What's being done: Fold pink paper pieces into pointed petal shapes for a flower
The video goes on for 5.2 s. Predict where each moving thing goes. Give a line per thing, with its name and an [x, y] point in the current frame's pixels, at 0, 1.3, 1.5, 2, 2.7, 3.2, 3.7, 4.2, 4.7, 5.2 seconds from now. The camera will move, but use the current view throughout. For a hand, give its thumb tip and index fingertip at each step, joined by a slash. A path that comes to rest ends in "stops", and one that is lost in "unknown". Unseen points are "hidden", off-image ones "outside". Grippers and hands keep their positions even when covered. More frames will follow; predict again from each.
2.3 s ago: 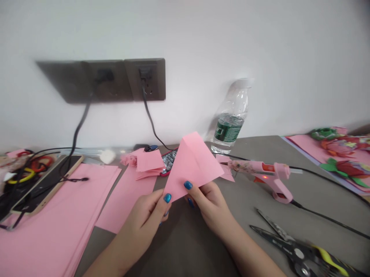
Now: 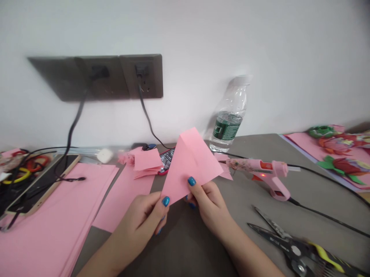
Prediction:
folded pink paper triangle: [190, 164] [193, 165] [198, 163] [197, 164] [200, 162] [193, 166] [187, 169] [182, 171] [192, 166] [181, 173]
left hand: [169, 194]/[157, 224] [170, 199]/[157, 236] [167, 196]/[155, 232] [170, 195]/[167, 221] [155, 196]/[149, 215] [171, 199]/[173, 238] [176, 204]/[180, 245] [176, 203]/[185, 239] [176, 204]/[187, 243] [174, 201]/[190, 231]
right hand: [190, 176]/[189, 204] [195, 170]/[197, 199] [201, 166]/[203, 193] [196, 171]/[201, 196] [203, 167]/[204, 196] [193, 177]/[198, 206] [187, 180]/[195, 210] [181, 186]/[190, 214] [191, 178]/[196, 208] [179, 187]/[189, 216]

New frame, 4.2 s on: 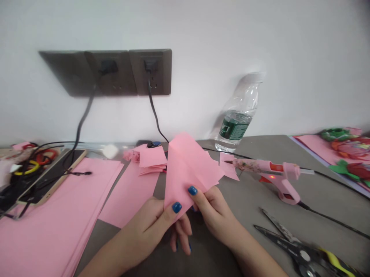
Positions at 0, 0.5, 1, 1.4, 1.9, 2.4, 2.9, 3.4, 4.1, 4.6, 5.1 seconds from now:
folded pink paper triangle: [189, 169] [199, 165] [188, 171] [196, 166] [177, 185] [206, 160] [200, 162] [180, 183] [180, 185] [171, 182] [169, 183]
left hand: [182, 201]/[190, 237] [183, 202]/[192, 240] [181, 198]/[196, 229] [187, 207]/[180, 249] [186, 206]/[185, 238] [162, 184]/[165, 221] [195, 222]/[183, 268] [187, 215]/[181, 248] [181, 212]/[164, 259] [169, 191]/[155, 236] [103, 156]/[122, 183]
right hand: [188, 184]/[197, 212] [199, 176]/[202, 207] [186, 185]/[196, 214] [194, 178]/[200, 206] [177, 197]/[187, 243] [206, 170]/[211, 198] [200, 169]/[207, 197] [182, 189]/[193, 219] [183, 190]/[196, 215] [170, 220]/[186, 237] [170, 221]/[187, 234]

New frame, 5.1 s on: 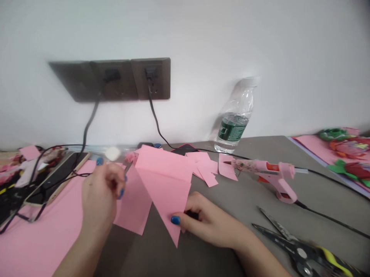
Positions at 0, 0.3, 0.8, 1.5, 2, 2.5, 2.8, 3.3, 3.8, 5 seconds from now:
folded pink paper triangle: [169, 183] [168, 182] [176, 167] [193, 159] [196, 156] [177, 182] [162, 195] [164, 191] [170, 181] [185, 199]
left hand: [107, 158]/[125, 183] [168, 186]/[158, 220] [182, 203]/[172, 226] [178, 202]/[174, 226] [177, 201]/[174, 220] [179, 208]/[173, 218] [173, 201]/[156, 233] [142, 174]/[140, 209] [156, 184]/[157, 165] [155, 188]/[160, 198]
right hand: [170, 219]/[187, 231] [168, 220]/[182, 229] [185, 181]/[188, 201] [198, 171]/[199, 192] [200, 169]/[200, 190] [183, 189]/[189, 207] [176, 207]/[169, 235] [173, 210]/[190, 227] [177, 193]/[178, 211] [188, 181]/[180, 184]

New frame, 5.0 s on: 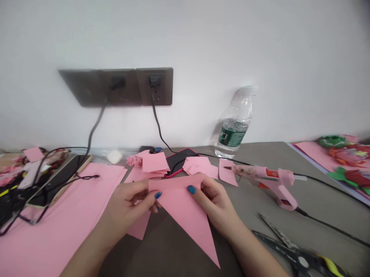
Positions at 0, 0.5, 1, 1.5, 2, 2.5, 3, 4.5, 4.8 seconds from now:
folded pink paper triangle: [186, 204] [190, 211] [182, 215] [180, 210] [178, 215] [181, 212] [184, 215] [177, 215] [178, 229]
left hand: [156, 192]/[161, 202] [152, 197]/[165, 195] [171, 200]/[167, 220] [169, 197]/[171, 213] [168, 203]/[172, 217] [161, 192]/[147, 209] [152, 194]/[134, 220] [162, 197]/[161, 212] [165, 210]/[156, 221]
right hand: [189, 186]/[181, 188] [199, 187]/[193, 199] [193, 194]/[188, 213] [179, 192]/[179, 196] [180, 192]/[182, 204] [184, 187]/[190, 199] [190, 190]/[197, 198] [185, 186]/[188, 193] [175, 204]/[182, 212]

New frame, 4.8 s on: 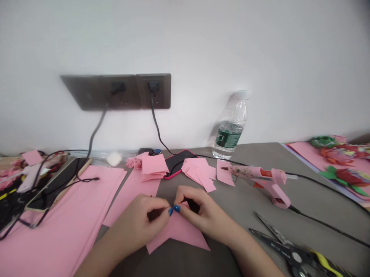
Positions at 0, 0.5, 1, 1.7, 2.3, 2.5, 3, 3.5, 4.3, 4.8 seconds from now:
folded pink paper triangle: [178, 229] [179, 208] [187, 204] [186, 209] [185, 194] [182, 196] [179, 190] [182, 192] [181, 213] [175, 217]
left hand: [166, 211]/[156, 221] [146, 196]/[137, 210] [162, 205]/[170, 183] [159, 188]/[162, 195] [153, 194]/[170, 180] [165, 195]/[173, 183] [164, 191]/[167, 183] [162, 187]/[167, 187] [166, 193]/[170, 194] [162, 199]/[165, 206]
right hand: [174, 204]/[182, 212] [185, 184]/[193, 196] [189, 181]/[198, 192] [191, 194]/[185, 196] [189, 179]/[180, 185] [187, 182]/[178, 188] [182, 188]/[176, 193] [185, 187]/[192, 179] [181, 191]/[186, 202] [182, 192]/[190, 199]

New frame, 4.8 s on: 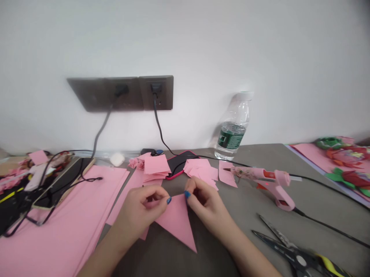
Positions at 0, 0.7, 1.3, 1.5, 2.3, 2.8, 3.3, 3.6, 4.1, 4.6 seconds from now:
folded pink paper triangle: [177, 218] [178, 234] [179, 209] [187, 201] [179, 211] [182, 202] [183, 190] [187, 182] [169, 191] [182, 196]
left hand: [164, 199]/[167, 206] [164, 216]/[156, 220] [141, 198]/[132, 205] [135, 185]/[131, 197] [170, 200]/[169, 214] [166, 198]/[161, 214] [151, 181]/[155, 195] [154, 183]/[158, 199] [171, 196]/[167, 181] [144, 178]/[144, 169]
right hand: [184, 192]/[192, 200] [174, 204]/[182, 219] [186, 186]/[191, 200] [192, 179]/[197, 194] [178, 198]/[177, 202] [190, 181]/[189, 188] [199, 175]/[201, 189] [197, 176]/[195, 179] [183, 211]/[174, 202] [214, 176]/[208, 190]

